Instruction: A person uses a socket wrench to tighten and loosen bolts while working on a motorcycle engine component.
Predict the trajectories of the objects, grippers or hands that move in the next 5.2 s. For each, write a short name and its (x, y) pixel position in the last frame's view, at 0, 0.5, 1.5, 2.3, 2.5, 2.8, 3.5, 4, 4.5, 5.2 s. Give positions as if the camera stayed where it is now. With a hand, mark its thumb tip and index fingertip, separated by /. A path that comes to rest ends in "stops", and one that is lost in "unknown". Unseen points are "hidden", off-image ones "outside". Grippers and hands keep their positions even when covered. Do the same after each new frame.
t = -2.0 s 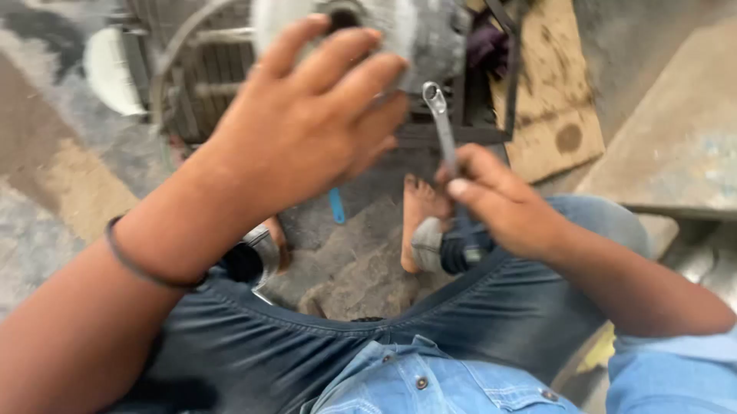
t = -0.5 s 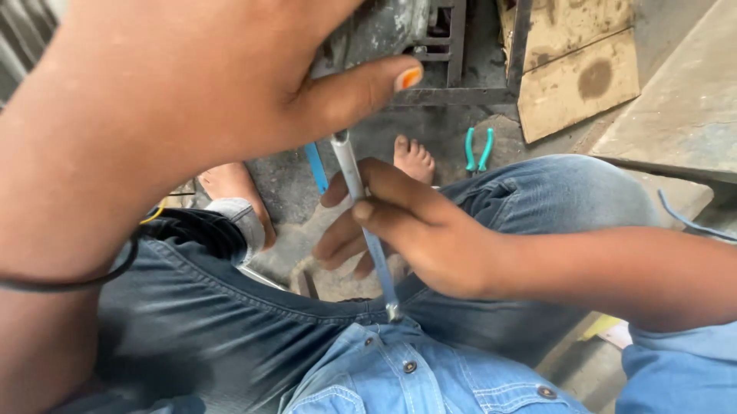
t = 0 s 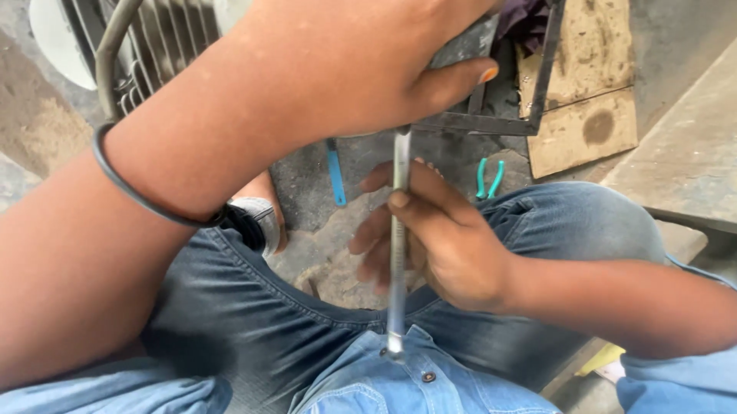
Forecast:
long silver ring wrench: (400, 236) (426, 217) (502, 229) (576, 201) (613, 203) (621, 165) (630, 147) (653, 192) (663, 194) (679, 168)
right hand: (398, 194)/(366, 188) (434, 200)/(405, 227) (546, 311)/(488, 264) (628, 234)/(649, 181) (712, 179)/outside outside outside (725, 166)/(655, 188) outside/(677, 203) outside/(686, 190)

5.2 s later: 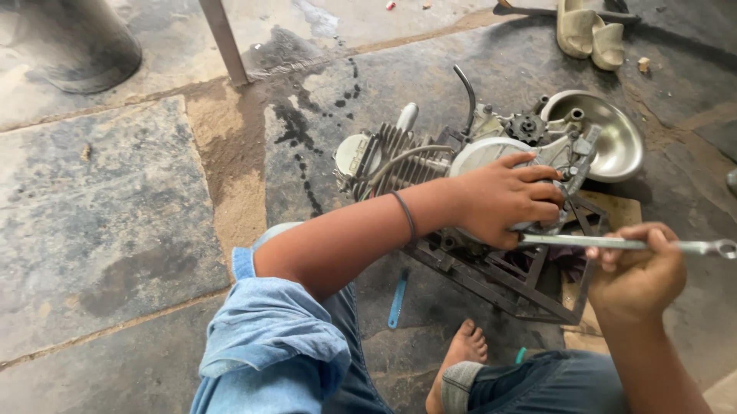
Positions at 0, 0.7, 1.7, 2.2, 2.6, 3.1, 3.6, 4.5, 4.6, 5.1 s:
long silver ring wrench: (626, 244) (543, 314) (585, 309) (612, 244) (621, 249) (616, 257) (615, 245) (616, 252) (622, 253) (574, 306)
left hand: (510, 240)/(551, 219) (505, 241)/(547, 217) (515, 237)/(552, 214) (512, 238)/(554, 213) (514, 235)/(551, 214) (511, 234)/(551, 212) (507, 243)/(540, 224) (520, 237)/(541, 220) (523, 235)/(540, 222) (519, 240)/(535, 227)
right hand: (654, 238)/(629, 251) (566, 348)/(543, 325) (532, 247)/(521, 237) (562, 214)/(549, 228) (576, 215)/(554, 228) (599, 234)/(580, 238) (643, 225)/(609, 231) (581, 228)/(560, 240) (585, 228)/(562, 241) (555, 274)/(538, 268)

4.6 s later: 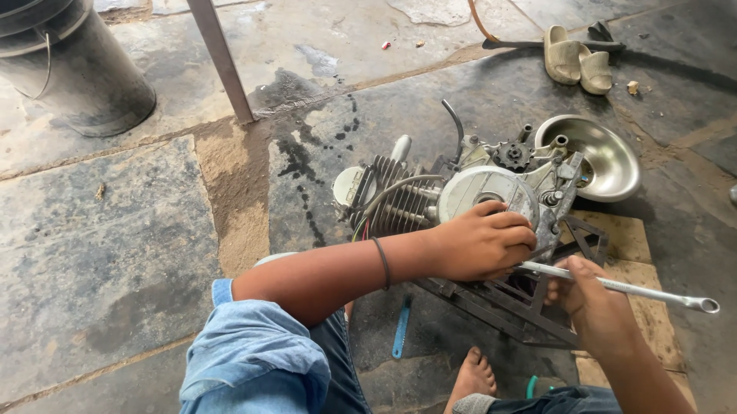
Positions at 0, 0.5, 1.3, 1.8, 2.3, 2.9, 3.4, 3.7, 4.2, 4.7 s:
long silver ring wrench: (614, 286) (568, 341) (526, 349) (610, 297) (635, 274) (602, 227) (583, 205) (610, 260) (609, 285) (605, 284)
left hand: (509, 267)/(526, 254) (505, 272)/(520, 260) (500, 268)/(510, 266) (498, 272)/(515, 267) (498, 272)/(521, 267) (516, 281)/(534, 256) (513, 285)/(532, 262) (512, 283)/(533, 258) (527, 286)/(542, 255) (515, 275)/(540, 258)
right hand: (575, 260)/(553, 272) (547, 307)/(529, 300) (509, 328)/(508, 298) (577, 262)/(547, 269) (635, 244)/(585, 259) (569, 204)/(567, 207) (566, 201)/(566, 199) (629, 240)/(615, 252) (659, 279)/(625, 278) (646, 276)/(614, 273)

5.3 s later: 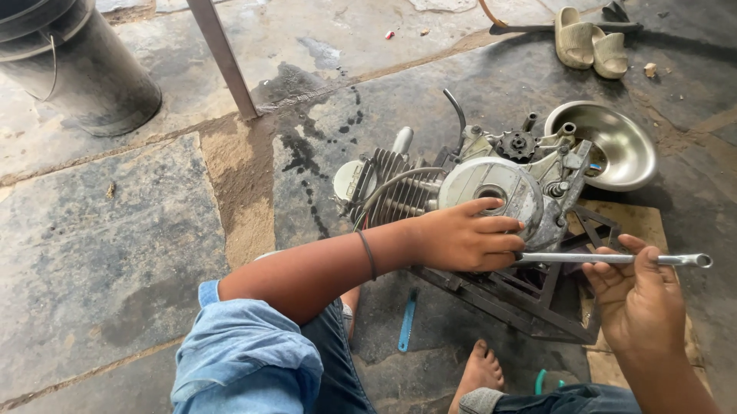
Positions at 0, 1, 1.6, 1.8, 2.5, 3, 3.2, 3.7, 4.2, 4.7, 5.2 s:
long silver ring wrench: (610, 259) (602, 249) (583, 289) (488, 327) (474, 322) (561, 321) (567, 308) (574, 305) (595, 295) (589, 297) (584, 301)
left hand: (496, 258)/(507, 257) (489, 263)/(498, 256) (488, 269)/(496, 261) (484, 267)/(495, 261) (483, 267)/(505, 268) (486, 268)/(499, 267) (485, 266)/(497, 266) (487, 267)/(498, 262) (490, 261)/(507, 259) stops
right hand: (653, 247)/(625, 241) (538, 263)/(542, 265) (547, 285)/(558, 270) (500, 312)/(496, 309) (482, 309)/(476, 305) (529, 285)/(533, 300) (530, 274)/(546, 287) (531, 269)/(547, 280) (538, 267)/(558, 279) (536, 263)/(553, 280) (535, 264)/(551, 279)

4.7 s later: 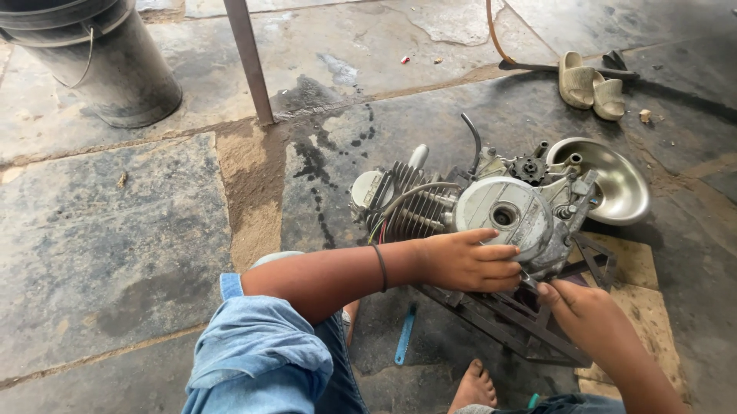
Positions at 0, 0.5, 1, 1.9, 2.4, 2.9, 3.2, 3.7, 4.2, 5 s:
long silver ring wrench: (585, 322) (581, 325) (592, 314) (588, 308) (541, 339) (508, 347) (506, 348) (569, 335) (589, 310) (589, 311)
right hand: (537, 286)/(552, 304) (537, 287)/(550, 303) (538, 290)/(554, 299) (540, 282)/(552, 287) (523, 288)/(515, 302) (513, 285)/(497, 297) (513, 284)/(496, 296) (531, 279)/(519, 292) (532, 279)/(537, 278) (551, 289)/(553, 294)

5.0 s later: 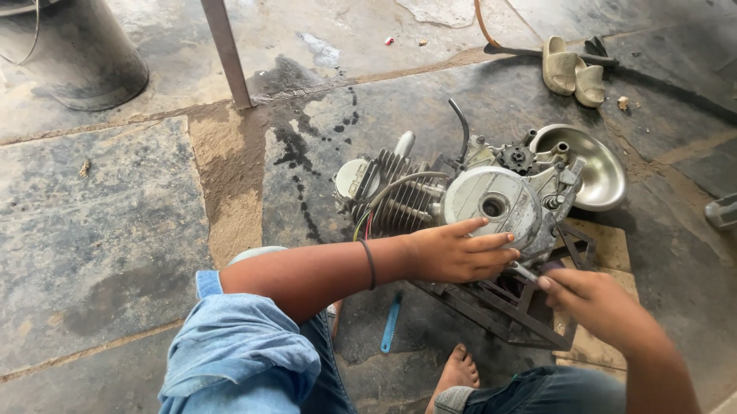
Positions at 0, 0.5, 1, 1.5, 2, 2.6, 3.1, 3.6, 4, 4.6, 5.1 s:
long silver ring wrench: (576, 305) (572, 307) (499, 332) (509, 334) (489, 333) (485, 337) (469, 332) (498, 335) (564, 310) (588, 297) (587, 288)
right hand: (539, 284)/(540, 288) (542, 288)/(542, 302) (504, 289)/(486, 303) (507, 286)/(490, 278) (498, 280)/(484, 279) (498, 273)/(476, 286) (489, 274)/(471, 284) (515, 286)/(498, 291) (517, 269)/(521, 276) (525, 258)/(532, 259) (564, 276)/(573, 270)

